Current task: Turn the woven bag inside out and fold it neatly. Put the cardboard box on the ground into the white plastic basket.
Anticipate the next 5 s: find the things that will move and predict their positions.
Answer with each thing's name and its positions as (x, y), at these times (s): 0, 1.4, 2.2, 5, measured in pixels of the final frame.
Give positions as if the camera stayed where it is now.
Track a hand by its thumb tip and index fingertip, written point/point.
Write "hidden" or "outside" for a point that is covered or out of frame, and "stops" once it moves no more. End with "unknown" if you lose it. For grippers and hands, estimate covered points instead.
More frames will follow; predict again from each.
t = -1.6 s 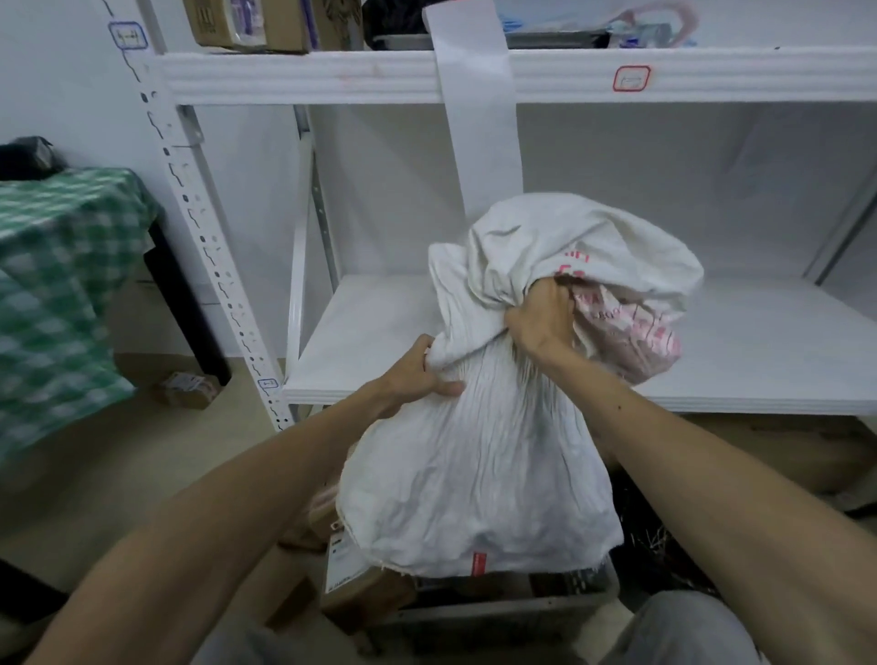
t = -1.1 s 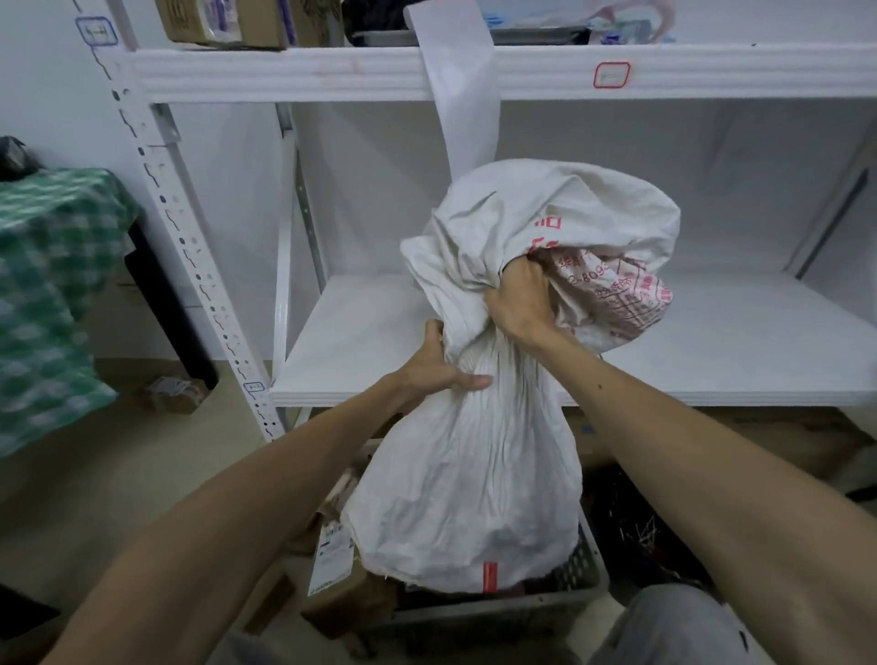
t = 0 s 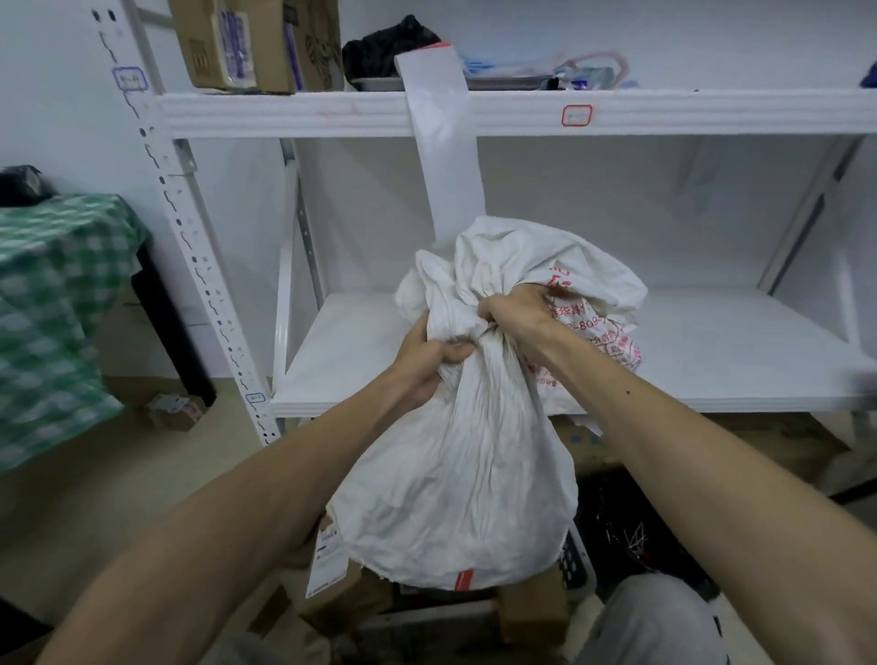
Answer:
white woven bag with printed text: (473, 404) (309, 493) (226, 497) (170, 524)
large cardboard box with red stamp: (260, 612) (260, 612) (260, 612) (193, 628)
left hand: (474, 358)/(466, 313) (299, 410)/(302, 364) (219, 483)/(179, 440) (195, 589)/(197, 607)
right hand: (479, 314)/(495, 310) (306, 426)/(332, 341) (175, 448)/(172, 400) (224, 572)/(222, 595)

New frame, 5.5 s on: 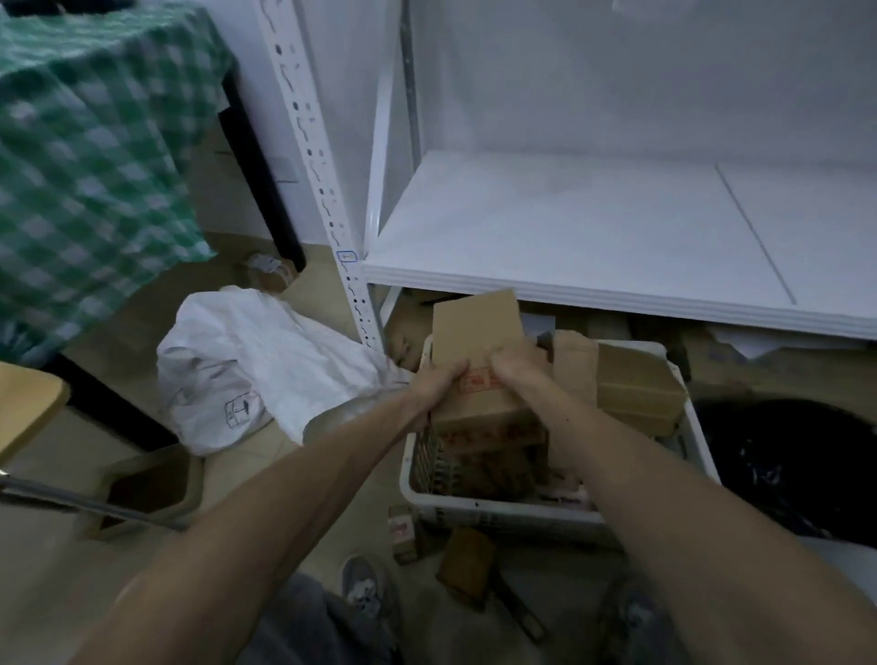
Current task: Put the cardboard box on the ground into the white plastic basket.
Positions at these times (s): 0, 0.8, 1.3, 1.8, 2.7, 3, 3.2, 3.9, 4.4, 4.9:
large cardboard box with red stamp: (482, 370) (475, 420) (468, 407) stops
small cardboard box with white labels: (403, 532) (403, 532) (403, 532) (403, 531) (586, 449) (593, 498) (582, 489) (606, 479) (634, 484) (639, 486)
small yellow-taped box: (467, 565) (467, 565) (467, 565) (465, 565) (669, 452) (649, 474) (604, 475) stops
left hand: (472, 359)/(465, 366) (471, 427)/(455, 427) (400, 503)/(380, 482) (412, 512)/(385, 516) (611, 441)/(587, 425) (550, 490)/(545, 483) (585, 498)/(551, 493) (586, 470)/(571, 463) (584, 488)/(582, 486) (359, 464)/(351, 471)
right hand: (491, 342)/(513, 347) (490, 446)/(512, 434) (472, 546)/(486, 543) (444, 527)/(473, 538) (667, 397)/(703, 409) (659, 496)/(687, 503) (592, 563)/(615, 570) (596, 481)/(624, 493) (642, 463)/(662, 448) (453, 411)/(456, 424)

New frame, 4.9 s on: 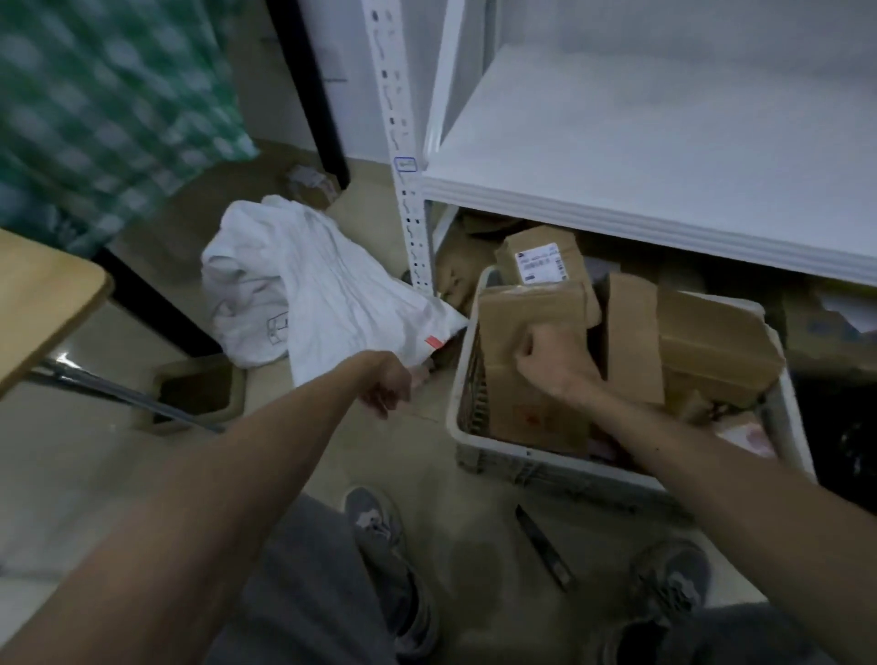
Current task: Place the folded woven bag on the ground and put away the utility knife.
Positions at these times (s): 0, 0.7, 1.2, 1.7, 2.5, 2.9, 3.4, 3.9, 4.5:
white woven bag with printed text: (318, 291) (317, 296) (281, 273) (320, 258) (368, 175) (328, 182) (333, 153) (328, 170) (323, 252)
left hand: (407, 396)/(399, 402) (316, 340)/(301, 345) (281, 276)/(291, 264) (254, 160)/(254, 172) outside outside (274, 219)/(266, 211) (223, 140)/(254, 112) outside
right hand: (520, 352)/(522, 367) (392, 324)/(418, 299) (323, 296)/(359, 278) (394, 167)/(373, 173) (471, 161)/(509, 144) (406, 153)/(417, 151) outside (370, 151)/(364, 188) (596, 77)/(596, 79)

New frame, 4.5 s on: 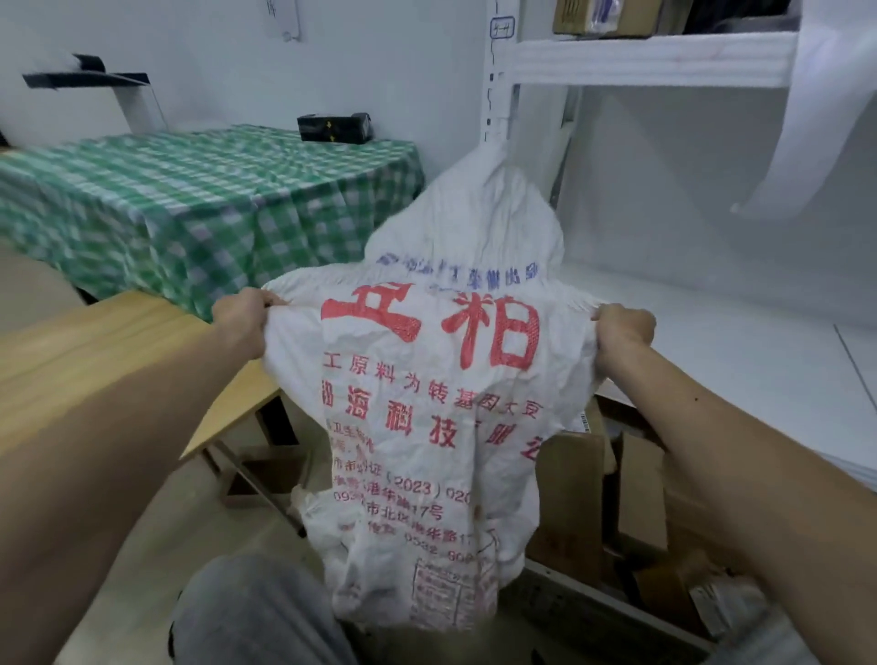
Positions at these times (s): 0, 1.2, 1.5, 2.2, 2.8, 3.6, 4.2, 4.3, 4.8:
white woven bag with printed text: (436, 384) (451, 368) (443, 391) (461, 395) (501, 392) (443, 389) (449, 396) stops
left hand: (275, 312)/(274, 302) (294, 226)/(290, 226) (273, 235)/(266, 236) (282, 211)/(298, 253) (335, 324)/(333, 322) (362, 282)/(362, 278) (293, 276)/(297, 293) (295, 274)/(298, 290) (346, 308)/(336, 320)
right hand: (595, 322)/(596, 321) (637, 262)/(637, 259) (650, 236)/(670, 246) (636, 237)/(649, 253) (633, 222)/(630, 238) (554, 342)/(536, 346) (617, 288)/(611, 305) (623, 287)/(622, 306) (586, 321)/(573, 328)

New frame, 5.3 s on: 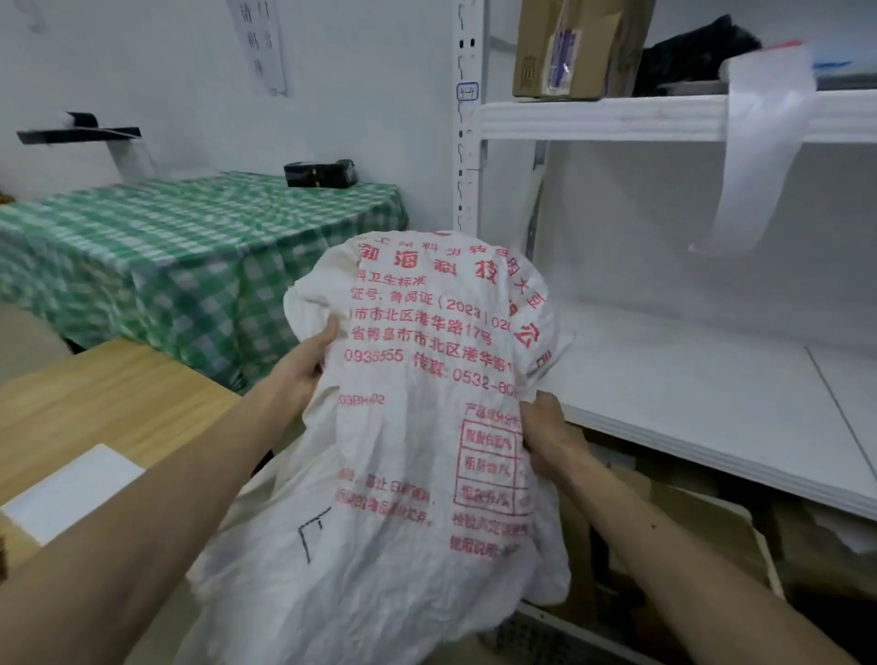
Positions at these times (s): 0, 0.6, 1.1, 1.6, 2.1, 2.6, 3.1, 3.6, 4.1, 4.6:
white woven bag with printed text: (418, 439) (431, 439) (450, 424) (434, 436) (439, 411) (426, 428) (422, 428) (419, 438) (409, 424) (383, 449)
left hand: (346, 328)/(361, 333) (312, 374)/(283, 382) (355, 371)/(359, 376) (387, 348)/(410, 348) (406, 380)/(407, 382) (421, 350)/(444, 348) (390, 353)/(416, 357) (397, 356)/(407, 360) (403, 405)/(398, 385) (375, 430)/(376, 444)
right hand: (497, 384)/(506, 386) (573, 363)/(583, 370) (551, 342)/(574, 331) (509, 397)/(540, 329) (496, 361)/(515, 305) (405, 385)/(419, 345) (440, 413)/(472, 366) (435, 373)/(448, 358) (415, 373)/(443, 364) (390, 464)/(409, 461)

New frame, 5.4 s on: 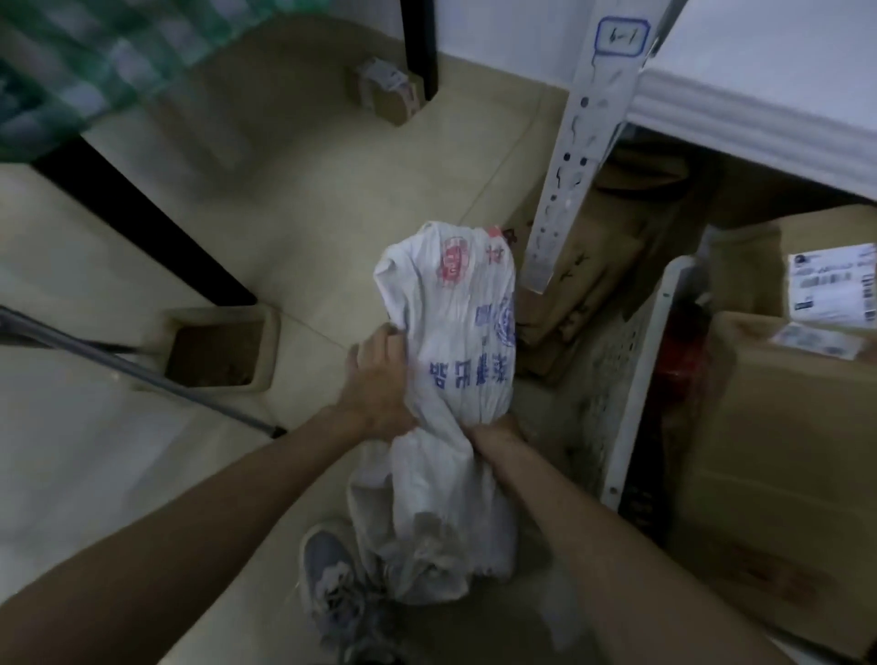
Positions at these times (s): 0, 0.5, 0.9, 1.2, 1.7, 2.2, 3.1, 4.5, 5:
white woven bag with printed text: (445, 404) (450, 423) (458, 432) (458, 440) (449, 428) (426, 436) (427, 444) stops
black utility knife: (637, 632) (637, 632) (637, 632) (637, 632) (637, 632) (637, 632) hidden outside (841, 653)
left hand: (431, 418)/(392, 336) (433, 425)/(390, 356) (446, 499)/(427, 399) (425, 465)/(423, 401) (440, 476)/(446, 414) (419, 469)/(418, 409) (472, 507)/(470, 500) outside outside
right hand: (450, 413)/(486, 403) (426, 388)/(424, 315) (435, 409)/(436, 332) (435, 382)/(445, 337) (442, 368)/(429, 329) (410, 381)/(396, 333) (504, 503)/(490, 478) outside outside

